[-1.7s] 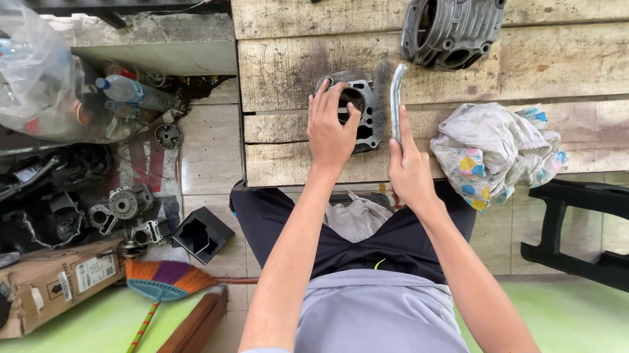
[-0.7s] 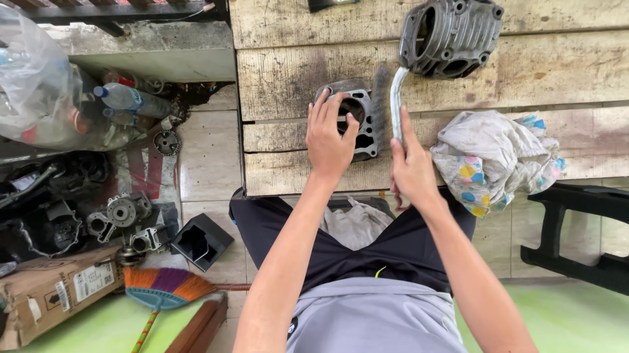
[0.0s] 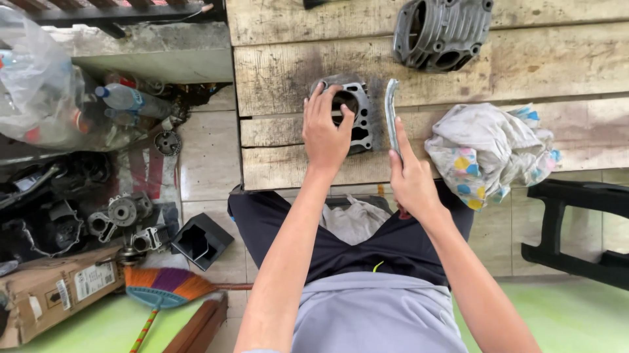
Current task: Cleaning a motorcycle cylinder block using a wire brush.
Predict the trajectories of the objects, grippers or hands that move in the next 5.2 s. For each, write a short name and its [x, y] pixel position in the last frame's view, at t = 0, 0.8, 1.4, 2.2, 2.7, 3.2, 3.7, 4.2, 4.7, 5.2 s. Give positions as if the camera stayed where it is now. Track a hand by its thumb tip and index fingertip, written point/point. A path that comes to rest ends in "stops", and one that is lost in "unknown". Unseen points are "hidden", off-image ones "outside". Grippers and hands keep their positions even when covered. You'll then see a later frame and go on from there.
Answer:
wire brush: [392, 135] [393, 151] [386, 107] [394, 168] [388, 102] [387, 148] [396, 161] [384, 93] [393, 131] [404, 176]
left hand: [344, 106]/[339, 86] [343, 108]/[341, 86] [344, 108]/[341, 85] [345, 105]/[339, 87] [347, 106]/[342, 87] [347, 106]/[339, 88] [366, 115]/[336, 86] stops
right hand: [391, 156]/[393, 120] [393, 171]/[394, 137] [391, 129]/[388, 92] [391, 188]/[399, 156] [388, 120]/[388, 84] [388, 168]/[389, 134] [395, 181]/[399, 150] [380, 112]/[379, 76] [391, 154]/[391, 117] [405, 195]/[405, 163]

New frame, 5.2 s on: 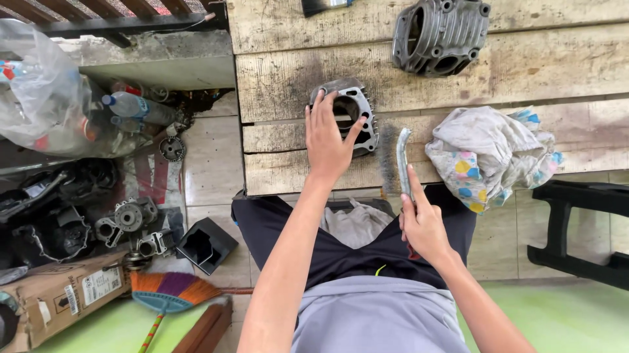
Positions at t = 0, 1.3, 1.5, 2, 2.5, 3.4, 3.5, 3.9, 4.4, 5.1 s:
wire brush: [404, 179] [393, 147] [396, 171] [394, 150] [388, 89] [394, 155] [389, 142] [389, 100] [379, 82] [394, 149]
left hand: [366, 120]/[335, 92] [367, 117]/[336, 92] [366, 118]/[336, 92] [361, 116]/[338, 93] [364, 115]/[338, 93] [363, 115]/[338, 92] [364, 114]/[340, 92] [368, 117]/[340, 93] [358, 109]/[329, 85] [360, 109]/[326, 84]
right hand: [406, 199]/[405, 166] [391, 168]/[389, 133] [399, 192]/[399, 157] [396, 169]/[395, 136] [389, 108]/[391, 74] [399, 175]/[392, 141] [396, 163]/[388, 129] [393, 120]/[384, 86] [384, 100]/[376, 63] [398, 171]/[391, 135]

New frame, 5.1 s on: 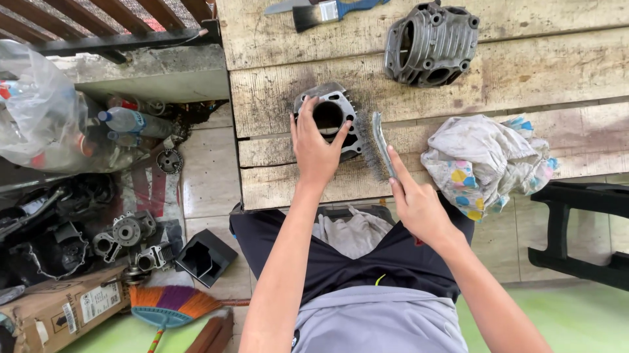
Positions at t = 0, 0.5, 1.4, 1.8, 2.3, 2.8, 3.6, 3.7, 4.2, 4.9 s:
wire brush: [385, 162] [360, 103] [385, 162] [386, 162] [359, 95] [375, 152] [352, 81] [351, 77] [381, 134] [376, 134]
right hand: [390, 183]/[381, 148] [367, 121]/[358, 86] [390, 186]/[382, 152] [396, 182]/[384, 149] [366, 110]/[358, 79] [380, 175]/[371, 141] [357, 93]/[345, 57] [359, 89]/[346, 56] [388, 155]/[377, 118] [382, 154]/[370, 119]

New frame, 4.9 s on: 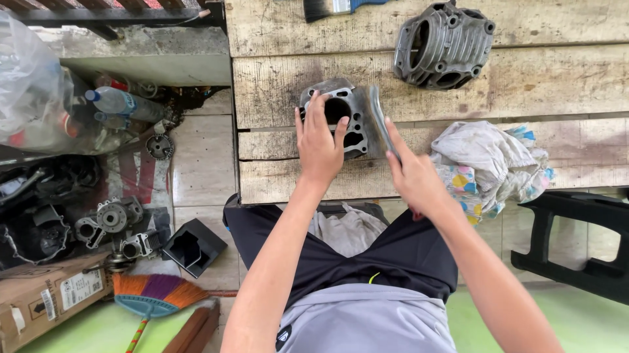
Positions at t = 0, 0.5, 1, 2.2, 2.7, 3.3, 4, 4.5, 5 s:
wire brush: [384, 135] [334, 63] [384, 154] [360, 111] [383, 158] [341, 86] [380, 153] [362, 113] [365, 119]
left hand: [348, 117]/[328, 94] [332, 112]/[314, 91] [330, 116]/[320, 100] [326, 114]/[321, 100] [328, 114]/[321, 100] [328, 112]/[318, 100] [328, 114]/[320, 99] stops
right hand: [388, 156]/[379, 119] [341, 79]/[338, 40] [388, 178]/[385, 143] [377, 142]/[363, 104] [398, 188]/[386, 151] [370, 119]/[347, 78] [393, 184]/[382, 146] [382, 147]/[362, 110] [385, 152]/[368, 112]

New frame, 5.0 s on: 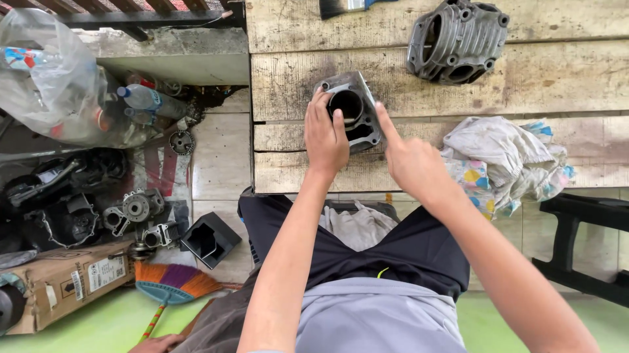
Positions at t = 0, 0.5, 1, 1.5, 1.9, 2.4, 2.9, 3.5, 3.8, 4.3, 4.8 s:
wire brush: [374, 112] [388, 145] [379, 128] [363, 95] [387, 147] [384, 149] [359, 83] [391, 154] [392, 152] [352, 81] [392, 148]
right hand: [393, 144]/[378, 105] [401, 178]/[392, 140] [396, 161]/[381, 122] [385, 129]/[368, 93] [401, 181]/[390, 143] [398, 185]/[387, 147] [378, 113]/[361, 80] [393, 187]/[390, 145] [403, 189]/[394, 150] [377, 110]/[357, 80] [407, 184]/[393, 149]

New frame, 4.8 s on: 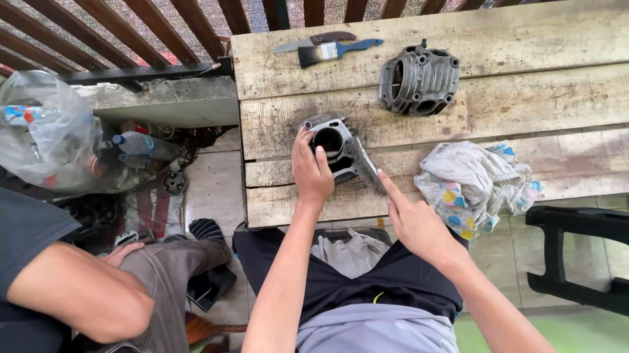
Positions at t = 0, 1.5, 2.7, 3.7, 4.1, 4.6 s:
wire brush: [372, 174] [370, 172] [366, 151] [342, 121] [346, 129] [372, 178]
right hand: [390, 205]/[374, 175] [377, 204]/[369, 170] [377, 181]/[366, 148] [367, 151]/[349, 122] [366, 156]/[354, 128] [388, 215]/[377, 179]

